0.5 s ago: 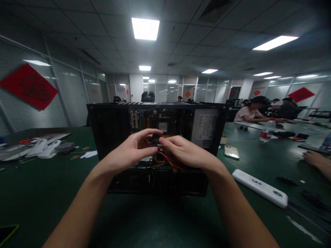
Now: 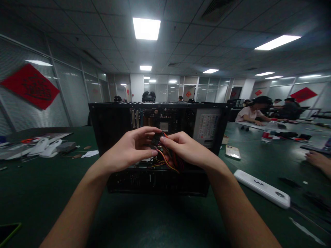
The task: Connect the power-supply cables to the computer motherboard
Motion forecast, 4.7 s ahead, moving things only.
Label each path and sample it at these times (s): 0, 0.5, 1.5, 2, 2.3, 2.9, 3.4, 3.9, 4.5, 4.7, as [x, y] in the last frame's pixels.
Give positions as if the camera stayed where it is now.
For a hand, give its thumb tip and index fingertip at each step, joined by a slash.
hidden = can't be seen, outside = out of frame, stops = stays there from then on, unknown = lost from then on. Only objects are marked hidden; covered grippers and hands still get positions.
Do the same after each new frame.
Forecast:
multicolored power cable bundle with black connector: [164, 145] [167, 145] [164, 144] [162, 142] [162, 140] [160, 142] [157, 146] [162, 159] [163, 154] [160, 155]
left hand: [160, 154]/[163, 133] [165, 153]/[165, 130] [162, 160]/[160, 138] [159, 155]/[160, 135] [156, 153]/[161, 132] [154, 153]/[159, 135] [154, 151]/[153, 134] [157, 155]/[161, 143] [154, 152]/[155, 154] [154, 151]/[154, 155]
right hand: [159, 139]/[163, 155] [159, 141]/[163, 155] [155, 157]/[158, 157] [153, 153]/[155, 154] [152, 149]/[157, 152] [151, 152]/[152, 153] [159, 143]/[153, 130] [158, 156]/[152, 152] [167, 147]/[164, 147] [163, 148]/[161, 149]

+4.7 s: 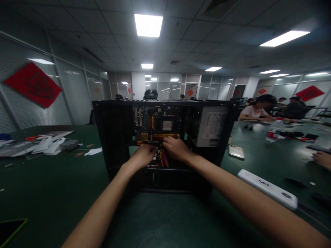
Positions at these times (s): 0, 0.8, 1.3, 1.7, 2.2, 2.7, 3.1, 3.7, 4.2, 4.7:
left hand: [158, 150]/[158, 154] [162, 156]/[161, 161] [160, 154]/[157, 162] [160, 154]/[157, 162] [160, 154]/[158, 162] stops
right hand: [167, 147]/[165, 148] [165, 148]/[164, 148] [168, 149]/[165, 146] [171, 146]/[169, 146] [171, 149]/[169, 148] [170, 147]/[169, 148] [170, 147]/[169, 147] [165, 146]/[167, 147] [166, 144]/[166, 145] [167, 139]/[167, 142]

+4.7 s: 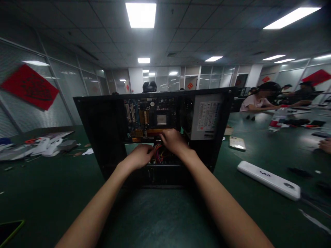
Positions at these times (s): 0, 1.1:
multicolored power cable bundle with black connector: [158, 152] [166, 149]
left hand: [155, 150]/[154, 156] [172, 169]/[161, 165]
right hand: [160, 135]/[161, 138] [199, 115]/[193, 121]

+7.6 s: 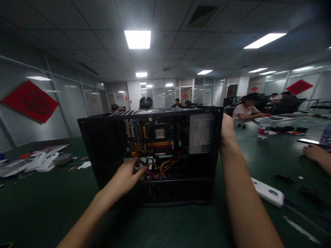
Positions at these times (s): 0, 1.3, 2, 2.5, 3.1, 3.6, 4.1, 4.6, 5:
multicolored power cable bundle with black connector: [157, 169] [152, 160] [154, 160] [150, 158] [154, 160] [154, 166] [158, 170] [158, 167] [153, 166]
left hand: [148, 167]/[144, 167] [147, 155]/[150, 147] [147, 171]/[151, 139] [146, 174]/[150, 143] [155, 181]/[151, 149] [155, 188]/[156, 151] [167, 200]/[168, 153] [160, 188]/[169, 153] [155, 191]/[162, 152]

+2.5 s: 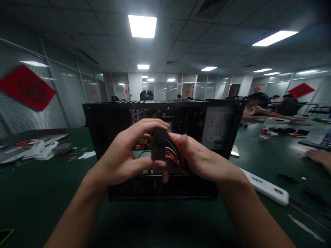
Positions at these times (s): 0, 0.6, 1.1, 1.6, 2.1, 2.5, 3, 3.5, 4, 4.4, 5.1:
multicolored power cable bundle with black connector: [169, 149] [172, 152] [173, 157] [179, 162] [178, 159] [171, 158] [182, 164] [172, 156] [175, 174] [179, 160] [180, 161]
left hand: [165, 166]/[169, 132] [174, 175]/[172, 138] [175, 182]/[180, 140] [193, 196]/[198, 143] [182, 182]/[196, 144] [177, 185]/[186, 143] [186, 195]/[192, 124] [174, 176]/[181, 136] [176, 165]/[181, 163] [185, 164]/[183, 174] [179, 163]/[178, 168]
right hand: [171, 137]/[153, 164] [162, 150]/[161, 156] [169, 152]/[160, 164] [179, 159]/[170, 172] [180, 155]/[171, 167] [168, 173]/[168, 177] [175, 192]/[176, 183] [178, 141]/[173, 122] [159, 160]/[168, 163] [165, 143]/[174, 155] [172, 148]/[185, 154]

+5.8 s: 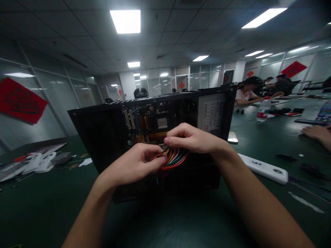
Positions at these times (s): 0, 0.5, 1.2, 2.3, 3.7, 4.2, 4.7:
multicolored power cable bundle with black connector: [173, 156] [169, 154] [173, 157] [172, 164] [174, 164] [173, 158] [174, 161]
left hand: [168, 160]/[166, 169] [165, 157]/[159, 166] [169, 158]/[170, 164] [168, 159]/[168, 166] [174, 161]/[174, 163] [175, 159]/[175, 157] [174, 162]/[176, 161]
right hand: [163, 147]/[178, 151] [160, 144]/[170, 151] [158, 147]/[170, 154] [156, 148]/[172, 157] [159, 148]/[174, 157] [160, 143]/[171, 154] [159, 148]/[175, 154]

